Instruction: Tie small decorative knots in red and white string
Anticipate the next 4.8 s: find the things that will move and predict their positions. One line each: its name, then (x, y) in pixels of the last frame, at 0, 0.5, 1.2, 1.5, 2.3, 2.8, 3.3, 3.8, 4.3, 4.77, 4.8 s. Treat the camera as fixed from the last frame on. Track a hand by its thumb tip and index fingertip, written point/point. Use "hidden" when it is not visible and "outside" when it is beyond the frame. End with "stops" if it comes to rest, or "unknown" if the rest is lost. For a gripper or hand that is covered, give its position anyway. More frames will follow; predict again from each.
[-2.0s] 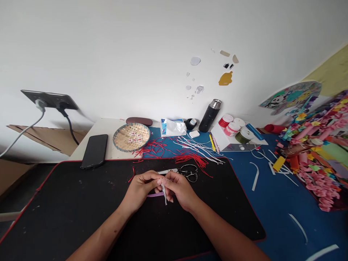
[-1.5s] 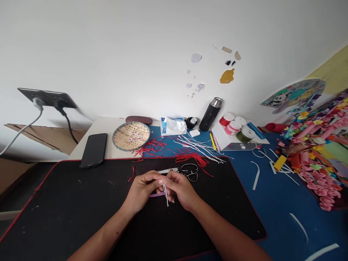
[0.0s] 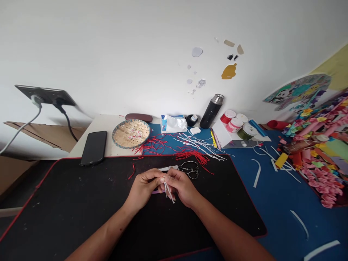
bundle of white string pieces: (167, 190) (163, 183) (162, 183) (163, 183) (165, 187) (163, 189) (163, 186) (161, 186) (155, 176) (154, 180) (155, 180)
left hand: (168, 177)/(168, 180) (163, 172)/(164, 172) (161, 173)/(162, 172) (162, 173)/(162, 172) (162, 176)/(162, 174) (162, 175)/(162, 178) (164, 177)/(162, 174) (161, 174)/(158, 179) (152, 164)/(154, 165) (156, 168)/(156, 168) (156, 168)/(156, 168)
right hand: (164, 176)/(168, 182) (165, 172)/(163, 180) (162, 176)/(164, 183) (162, 176)/(161, 184) (160, 178)/(163, 185) (160, 180)/(162, 187) (159, 179)/(162, 188) (159, 179)/(156, 187) (152, 167)/(153, 175) (152, 173)/(155, 180) (152, 174)/(155, 180)

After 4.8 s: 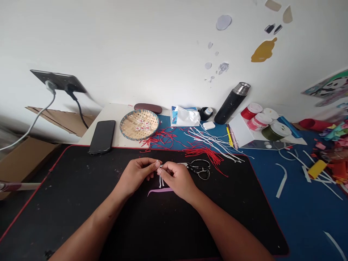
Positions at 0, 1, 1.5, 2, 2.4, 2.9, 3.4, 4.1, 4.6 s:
bundle of white string pieces: (161, 178) (161, 179) (162, 179) (161, 179) (159, 178) (160, 179) (160, 183) (163, 184) (165, 185)
right hand: (158, 170)/(162, 177) (159, 172)/(162, 179) (160, 170)/(163, 178) (160, 171)/(161, 178) (158, 174)/(159, 181) (158, 175)/(161, 183) (158, 178)/(160, 186) (160, 174)/(162, 182) (160, 174)/(162, 184)

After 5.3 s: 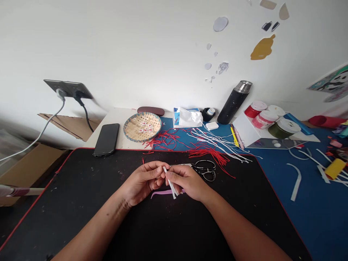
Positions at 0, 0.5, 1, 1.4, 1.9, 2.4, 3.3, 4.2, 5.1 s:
bundle of white string pieces: (170, 183) (171, 180) (169, 178) (169, 179) (169, 180) (169, 180) (168, 178) (170, 180) (159, 168)
left hand: (164, 169)/(168, 168) (165, 168)/(165, 167) (163, 165)/(168, 167) (164, 167)/(168, 170) (164, 167)/(166, 172) (163, 166)/(166, 170) (164, 166)/(164, 168) (168, 170)/(166, 172) (151, 157)/(151, 159)

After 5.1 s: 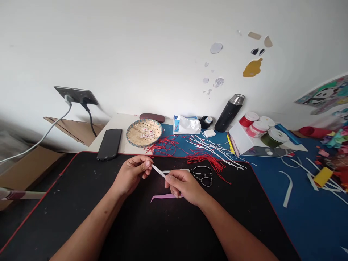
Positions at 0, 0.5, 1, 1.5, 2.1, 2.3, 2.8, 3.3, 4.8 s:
bundle of white string pieces: (159, 172) (158, 174) (159, 177) (160, 175) (163, 173) (162, 173) (161, 172) (160, 173) (164, 178)
left hand: (153, 162)/(152, 163) (152, 165)/(151, 165) (154, 166)/(153, 167) (160, 172)/(164, 165) (165, 172)/(165, 171) (164, 171)/(165, 171) (163, 169)/(162, 171) (161, 168)/(162, 170) (167, 173)/(164, 174)
right hand: (165, 176)/(167, 188) (167, 172)/(165, 183) (162, 181)/(164, 189) (163, 181)/(163, 190) (162, 177)/(164, 186) (162, 178)/(164, 188) (163, 176)/(163, 186) (165, 174)/(166, 184) (166, 177)/(164, 177)

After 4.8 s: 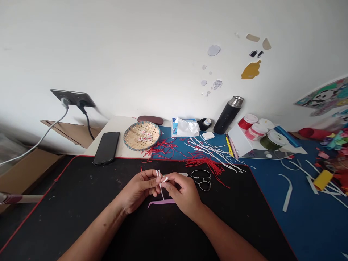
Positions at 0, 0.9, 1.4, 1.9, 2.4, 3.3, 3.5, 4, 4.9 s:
left hand: (163, 179)/(161, 180) (166, 182)/(163, 182) (166, 182)/(165, 185) (169, 183)/(171, 188) (170, 181)/(170, 190) (172, 184)/(167, 194) (172, 186)/(167, 195) (172, 185)/(167, 194) (171, 184)/(166, 192)
right hand: (163, 183)/(161, 183) (163, 180)/(165, 182) (163, 179)/(167, 180) (163, 181)/(168, 180) (163, 180)/(170, 178) (164, 177)/(166, 180) stops

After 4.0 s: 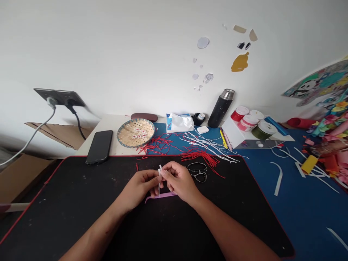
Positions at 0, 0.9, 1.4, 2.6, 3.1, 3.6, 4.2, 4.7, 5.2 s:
bundle of white string pieces: (160, 178) (160, 180) (163, 182) (164, 182) (161, 184) (161, 184) (159, 187) stops

